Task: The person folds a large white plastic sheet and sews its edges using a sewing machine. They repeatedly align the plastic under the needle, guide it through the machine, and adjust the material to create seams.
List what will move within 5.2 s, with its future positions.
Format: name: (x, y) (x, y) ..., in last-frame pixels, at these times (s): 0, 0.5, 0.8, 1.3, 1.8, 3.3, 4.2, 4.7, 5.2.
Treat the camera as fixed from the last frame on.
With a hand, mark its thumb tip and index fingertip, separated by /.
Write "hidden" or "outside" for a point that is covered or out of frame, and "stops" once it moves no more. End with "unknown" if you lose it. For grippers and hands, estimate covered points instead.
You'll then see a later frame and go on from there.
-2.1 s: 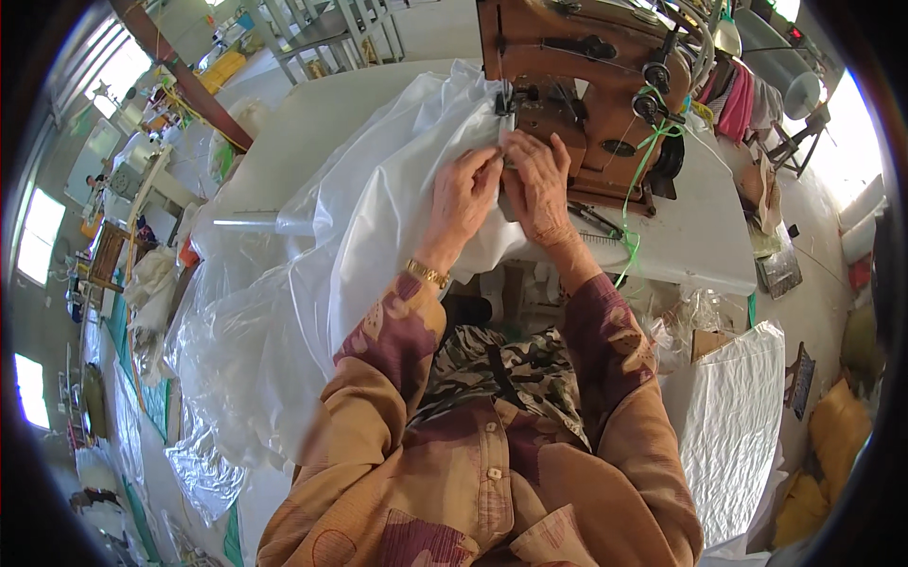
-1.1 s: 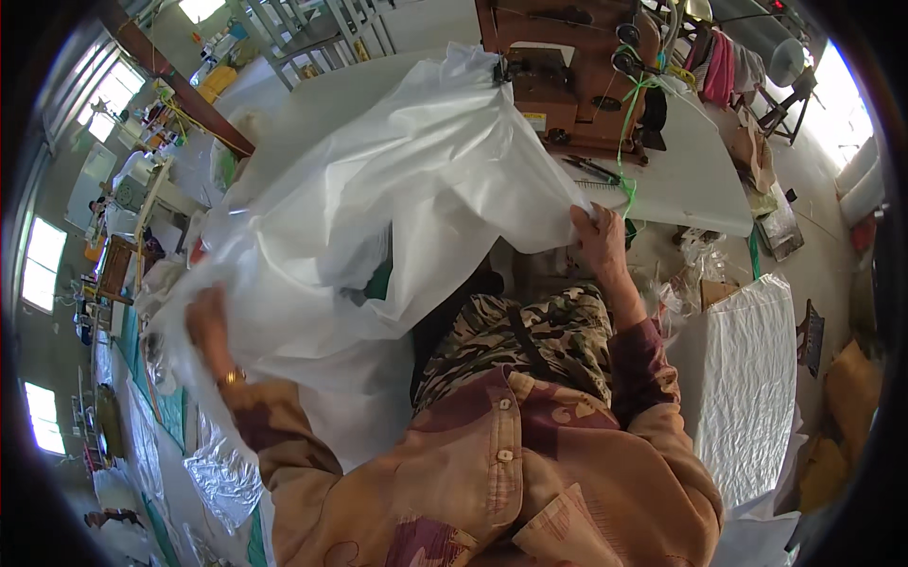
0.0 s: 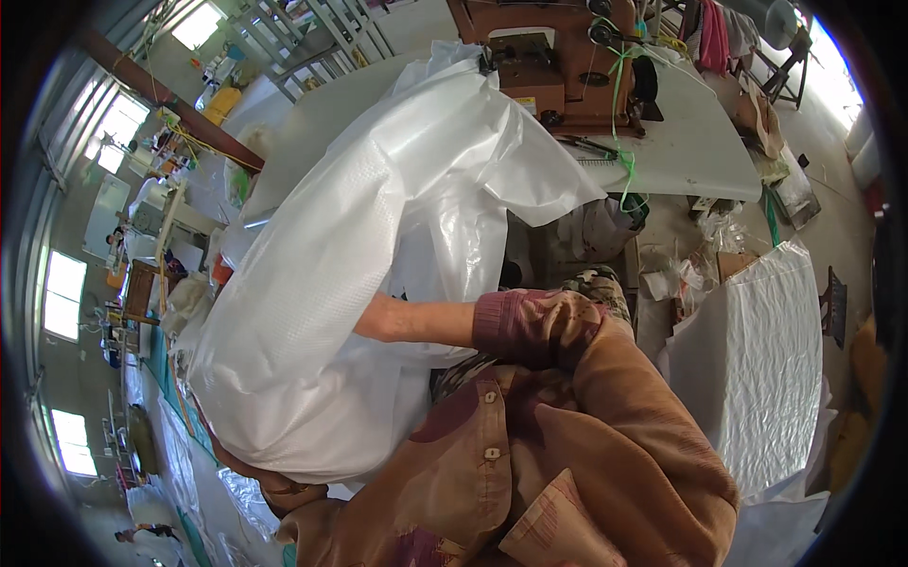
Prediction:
large white plastic sheet: (362, 241) (360, 243) (391, 249) (413, 243) (418, 233) (425, 235) (407, 246) (401, 250) (402, 257)
left hand: (249, 410)/(208, 393) (209, 385)/(181, 363) (243, 326)/(246, 327) (324, 288)/(318, 269) (415, 332)/(405, 308) (442, 270)/(432, 276) (483, 289)/(471, 288) (492, 290)/(475, 290) (492, 287)/(481, 292)
right hand: (306, 307)/(303, 297) (325, 292)/(322, 296) (427, 414)/(432, 404) (516, 203)/(469, 206) (472, 349)/(452, 328) (511, 258)/(512, 266) (518, 288)/(521, 282) (514, 302)/(527, 302) (554, 257)/(532, 261)

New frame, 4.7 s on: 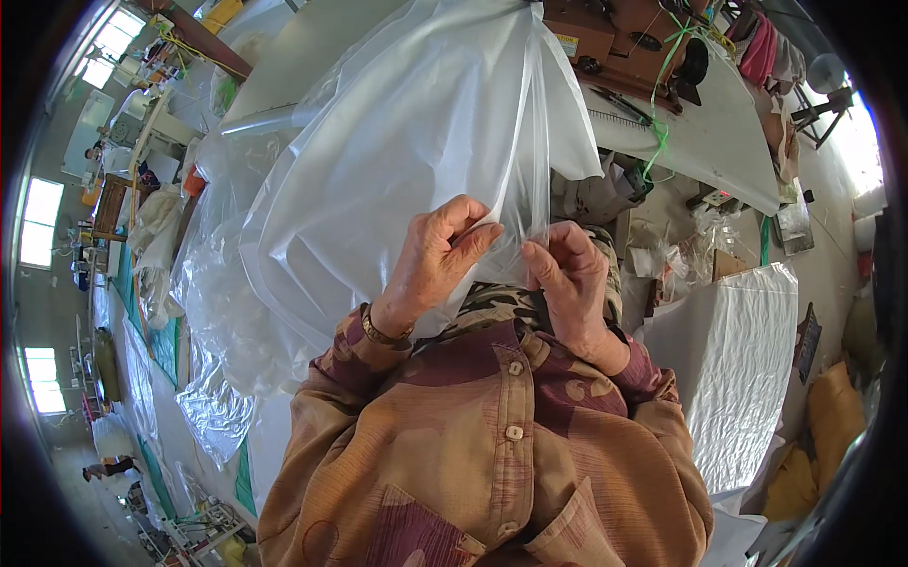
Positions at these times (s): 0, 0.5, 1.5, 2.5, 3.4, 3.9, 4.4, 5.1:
large white plastic sheet: (397, 167) (396, 176) (397, 171) (393, 174) (381, 180) (373, 182) (382, 132) (377, 172)
left hand: (497, 230)/(477, 227) (497, 227)/(483, 231) (494, 223)/(500, 225) (486, 213)/(475, 219) (502, 215)/(502, 166) (490, 142)/(483, 152) (480, 166)/(466, 166) (492, 179)/(492, 184)
right hand: (522, 249)/(534, 252) (575, 207)/(545, 207) (493, 254)/(499, 242) (579, 168)/(596, 157) (521, 171)/(515, 156) (534, 155)/(536, 135) (439, 223)/(429, 199) (513, 163)/(496, 158)

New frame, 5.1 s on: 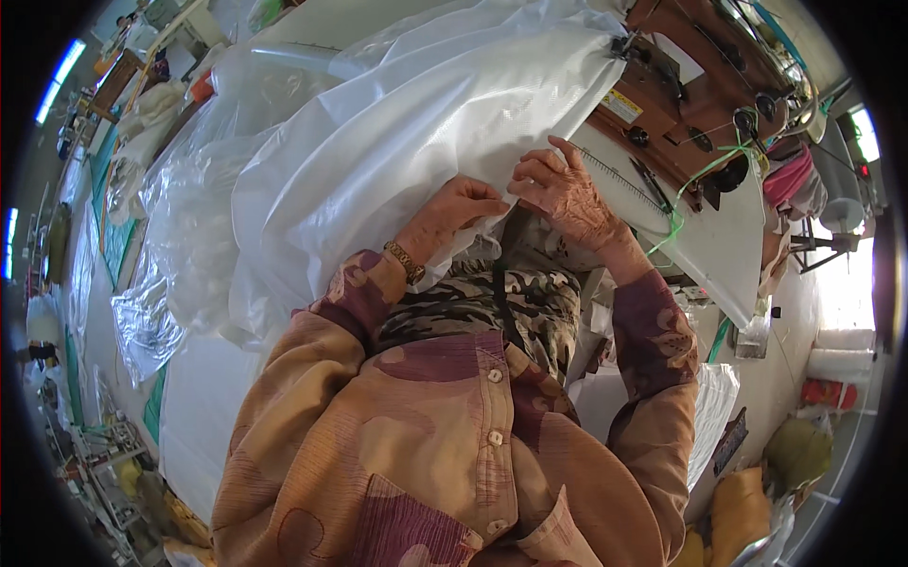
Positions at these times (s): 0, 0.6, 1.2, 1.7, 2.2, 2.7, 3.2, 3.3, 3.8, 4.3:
large white plastic sheet: (397, 156) (387, 178) (384, 166) (389, 158) (444, 109) (467, 82) (444, 92) stops
left hand: (506, 206)/(504, 210) (512, 208)/(515, 164) (516, 198)/(536, 163) (510, 188)/(528, 166) (521, 196)/(538, 186) (563, 131)/(575, 122) (565, 137)/(567, 128) (569, 145)/(574, 132) (578, 115)/(584, 108) (585, 107)/(586, 100)
right hand: (533, 200)/(520, 189) (532, 203)/(523, 193) (539, 165)/(535, 153) (560, 137)/(566, 113) (580, 107)/(593, 91) (603, 105)/(606, 80) (603, 106)/(614, 77) (606, 106)/(617, 76) (609, 104)/(617, 74) (613, 109)/(617, 80)

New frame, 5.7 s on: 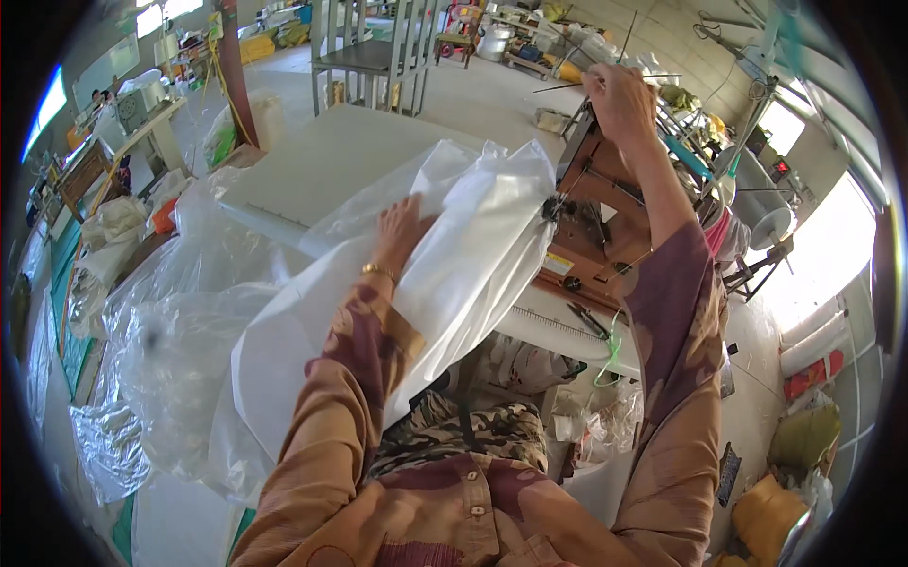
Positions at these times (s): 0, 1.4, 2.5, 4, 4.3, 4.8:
large white plastic sheet: (404, 276) (396, 262) (309, 275) (336, 304) (364, 321) (370, 298)
left hand: (433, 217)/(417, 194) (274, 213)/(273, 213) (240, 326)/(224, 302) (250, 339)/(244, 341) (497, 395)/(499, 357) (467, 352)/(477, 337)
right hand: (588, 79)/(598, 73) (569, 237)/(584, 221) (398, 229)/(389, 227) (509, 320)/(513, 318) (550, 224)/(555, 227) (555, 221)/(553, 221)

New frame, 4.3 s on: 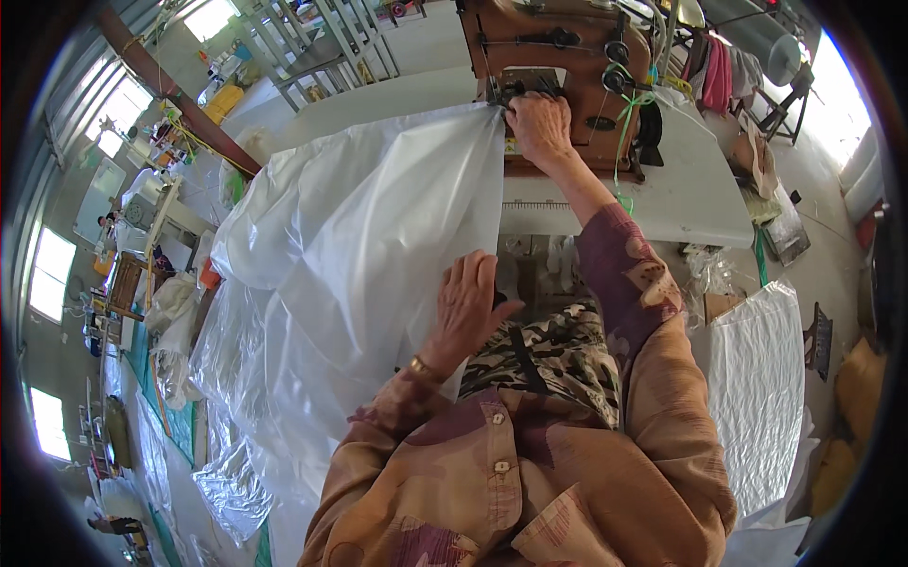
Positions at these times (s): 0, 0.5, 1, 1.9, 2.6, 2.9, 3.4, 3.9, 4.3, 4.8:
large white plastic sheet: (362, 269) (358, 248) (384, 249) (368, 236) (374, 235) (374, 232) (374, 242) (379, 275) (393, 285) (383, 264)
left hand: (512, 297)/(494, 256) (454, 261)/(456, 243) (505, 269)/(499, 249) (487, 251)/(483, 254) (486, 250)/(488, 248) (478, 253)/(479, 252) (488, 269)/(488, 262) (436, 276)/(431, 247) (408, 313)/(400, 310) (418, 321)/(406, 318)
right hand: (508, 112)/(517, 113) (516, 107)/(516, 109) (526, 124)/(528, 120) (511, 108)/(510, 103) (517, 104)/(507, 87) (513, 127)/(506, 117) (519, 150)/(517, 146) (497, 282)/(496, 274) (472, 266)/(468, 268) (424, 280)/(437, 291)

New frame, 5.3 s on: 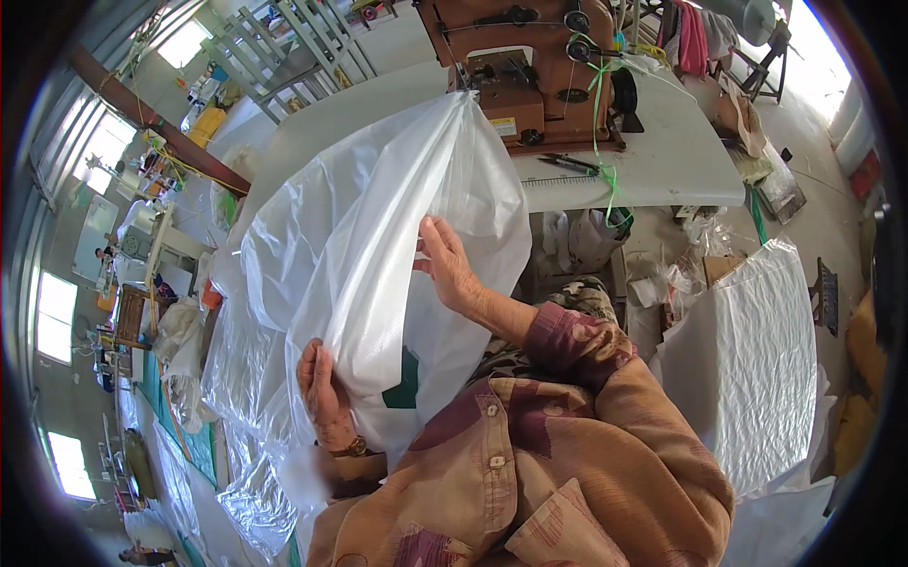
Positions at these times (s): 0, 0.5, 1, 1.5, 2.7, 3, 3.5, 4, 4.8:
large white plastic sheet: (369, 262) (369, 260) (371, 270) (375, 263) (381, 275) (380, 277) (384, 263) (385, 265) (371, 251)
left hand: (315, 351)/(320, 341) (320, 328)/(318, 353) (399, 270)/(394, 258) (361, 215)/(357, 222) (429, 265)/(425, 256) (435, 261)/(417, 257) (429, 266)/(440, 262) (420, 244)/(416, 248) (464, 254)/(458, 254)
right hand: (426, 215)/(406, 229) (395, 265)/(393, 287) (396, 314)/(397, 303) (445, 192)/(450, 204) (475, 256)/(468, 255) (475, 246)/(479, 256) (443, 279)/(449, 269) (507, 251)/(531, 237) (461, 301)/(474, 298)

